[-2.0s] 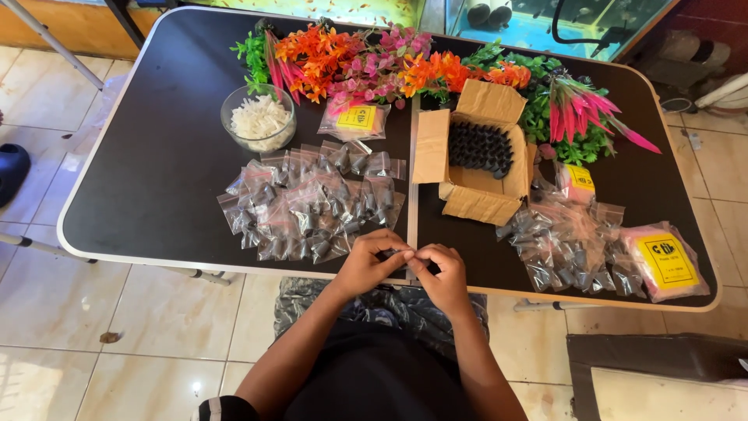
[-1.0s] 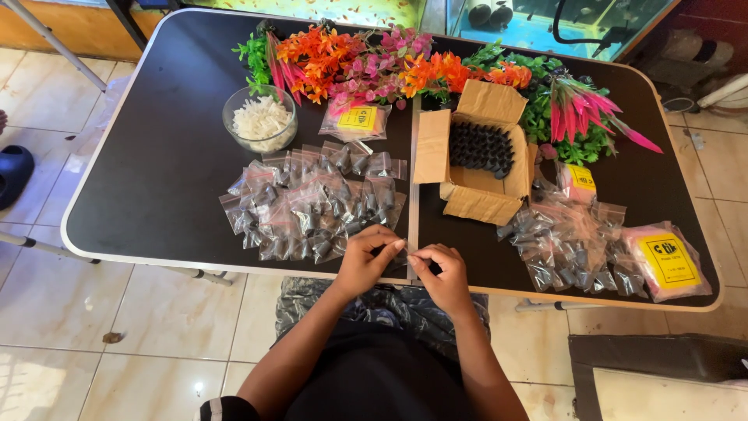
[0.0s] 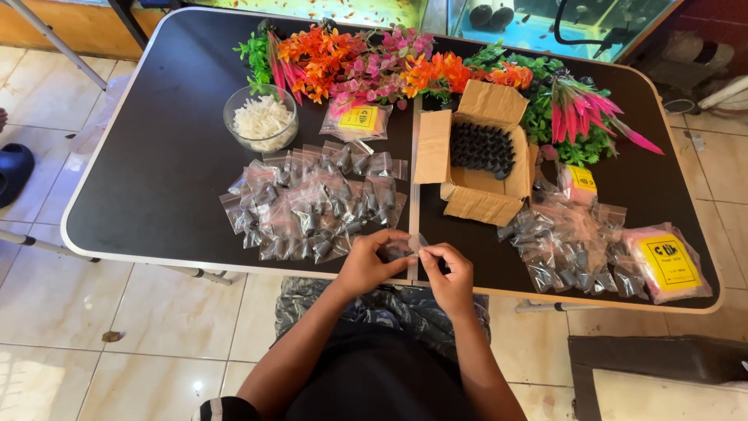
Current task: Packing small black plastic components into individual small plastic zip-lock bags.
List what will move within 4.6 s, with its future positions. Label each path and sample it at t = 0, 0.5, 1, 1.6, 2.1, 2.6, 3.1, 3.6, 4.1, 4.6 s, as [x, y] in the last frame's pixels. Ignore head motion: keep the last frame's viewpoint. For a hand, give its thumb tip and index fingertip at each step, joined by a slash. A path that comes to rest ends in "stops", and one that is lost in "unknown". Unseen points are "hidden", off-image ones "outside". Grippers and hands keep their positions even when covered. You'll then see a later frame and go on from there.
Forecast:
small clear zip-lock bag: hidden hidden hidden hidden hidden [407, 210] [410, 193] [403, 181] [396, 168] [388, 154]
left hand: [412, 264]/[411, 238] [370, 199]/[363, 170] [348, 154]/[348, 151] [350, 139]/[347, 140] [344, 137]/[333, 133] [391, 204]/[397, 204] [393, 182]/[393, 182] [350, 118]/[352, 119] [350, 127]/[350, 126] [386, 157]/[395, 153]
right hand: [422, 251]/[421, 251] [422, 251]/[426, 242] stops

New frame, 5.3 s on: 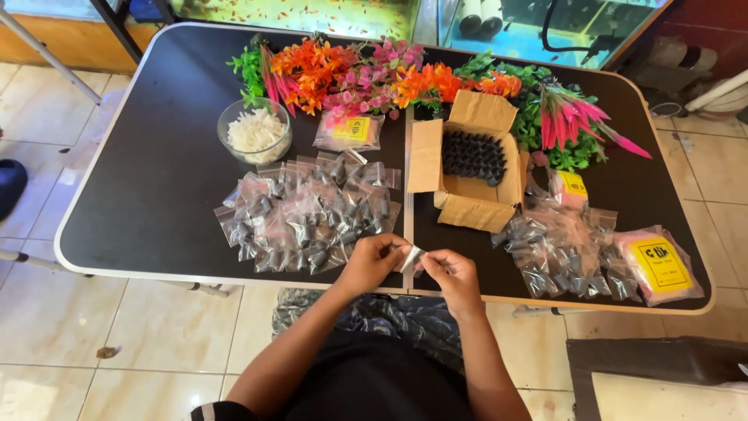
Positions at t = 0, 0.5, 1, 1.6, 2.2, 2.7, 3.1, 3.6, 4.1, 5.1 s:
small clear zip-lock bag: [411, 261] [411, 241] [405, 250] stops
left hand: [410, 250]/[413, 248] [404, 248]/[386, 219] [413, 266]/[405, 254] [407, 258]/[412, 255] [405, 262]/[406, 258] [403, 258]/[405, 255] [404, 257]/[406, 255] [404, 259]/[402, 258] stops
right hand: [421, 258]/[419, 256] [417, 243]/[415, 246] [404, 248]/[404, 255] [406, 248]/[405, 257] [395, 256]/[406, 265] [408, 250]/[406, 261] [404, 253]/[408, 262] [408, 260]/[410, 263] stops

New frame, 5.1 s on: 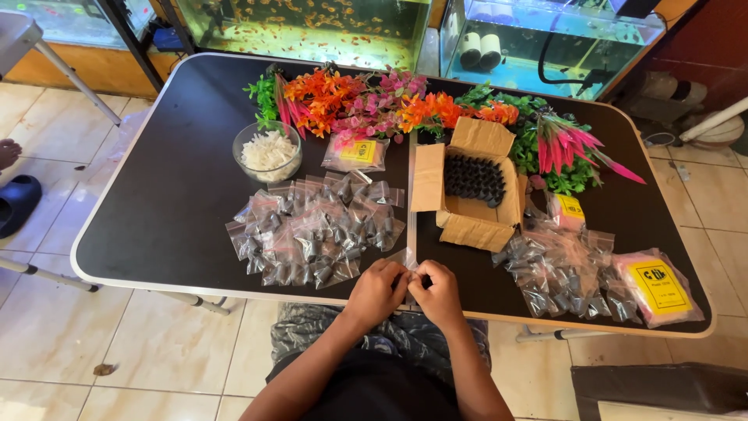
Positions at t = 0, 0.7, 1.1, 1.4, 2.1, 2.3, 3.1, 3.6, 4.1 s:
left hand: [407, 276]/[404, 276] [405, 274]/[401, 272] [411, 278]/[404, 276] [419, 302]/[418, 251] [421, 295]/[413, 259] [420, 291]/[411, 258] [416, 290]/[409, 259] [401, 273]/[396, 246] [401, 270]/[395, 244]
right hand: [414, 279]/[416, 284] [415, 276]/[417, 277] [416, 272]/[417, 267] [420, 271]/[419, 264] [419, 273]/[430, 266] [417, 274]/[416, 273] [424, 268]/[417, 278] [432, 259]/[422, 267] [421, 268]/[418, 267]

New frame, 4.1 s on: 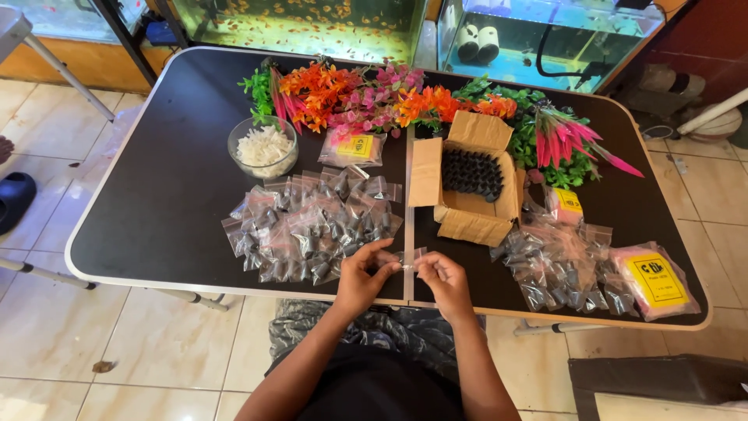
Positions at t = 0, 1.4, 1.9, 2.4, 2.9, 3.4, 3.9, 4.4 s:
small clear zip-lock bag: [407, 260] [407, 267] [412, 266] [408, 268] [409, 270] [408, 271] stops
left hand: [399, 265]/[393, 239] [416, 290]/[411, 256] [416, 272]/[413, 250] [418, 275]/[412, 249] [418, 286]/[413, 252] [416, 289]/[412, 253] [414, 286]/[413, 257] [417, 293]/[413, 258]
right hand: [419, 263]/[416, 263] [403, 274]/[404, 280] [420, 266]/[408, 267] [415, 264]/[411, 260] [408, 276]/[407, 265] [408, 279]/[409, 265] [406, 277]/[404, 272] [403, 282]/[405, 267]

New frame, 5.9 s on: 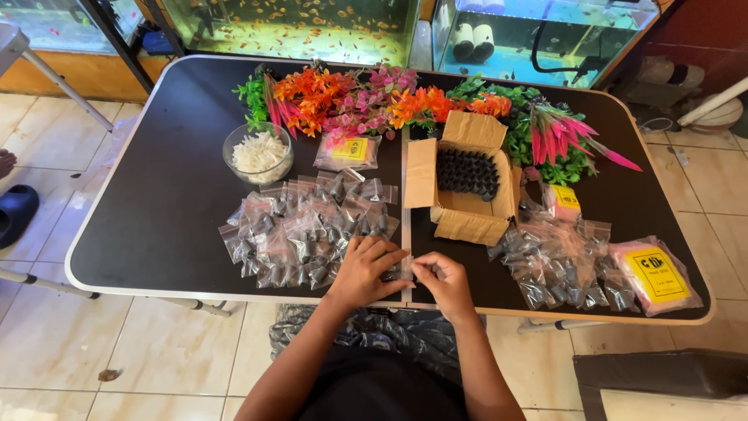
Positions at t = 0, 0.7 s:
right hand: [412, 267]/[412, 261] [483, 203]/[484, 201]

